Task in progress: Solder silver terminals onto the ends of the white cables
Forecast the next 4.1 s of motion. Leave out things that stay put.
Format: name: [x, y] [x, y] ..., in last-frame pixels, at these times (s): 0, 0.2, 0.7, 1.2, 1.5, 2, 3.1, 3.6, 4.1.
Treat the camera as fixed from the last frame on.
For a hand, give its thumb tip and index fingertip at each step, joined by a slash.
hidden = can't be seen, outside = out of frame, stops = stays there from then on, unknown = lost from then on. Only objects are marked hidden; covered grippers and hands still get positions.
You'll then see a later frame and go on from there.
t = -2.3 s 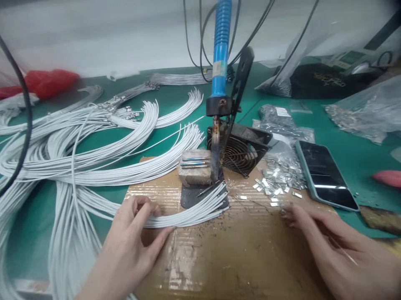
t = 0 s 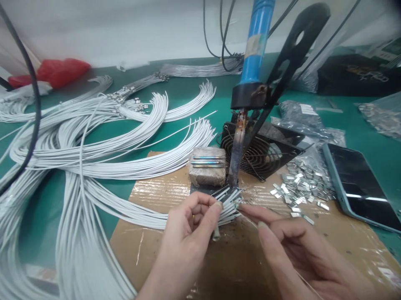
thin solder wire: [301, 277] [299, 263] [289, 255] [285, 254] [285, 254] [289, 254] [312, 271] hidden hidden
left hand: [226, 202]/[221, 213] [217, 198]/[212, 208] [219, 202]/[215, 211] [221, 204]/[216, 215] [220, 202]/[216, 213] [220, 205]/[217, 214] [220, 204]/[215, 214] [222, 210]/[211, 212] [214, 203]/[208, 201]
right hand: [256, 222]/[263, 240] [256, 214]/[264, 235] [251, 208]/[257, 226] [250, 209]/[256, 227] [247, 208]/[255, 226] [251, 211]/[257, 227] [269, 223]/[276, 238] unknown

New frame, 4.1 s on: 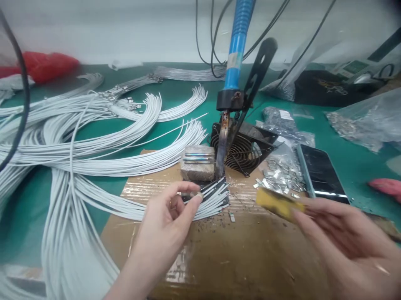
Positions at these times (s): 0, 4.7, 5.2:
left hand: [203, 193]/[198, 193] [217, 232]/[205, 239] unknown

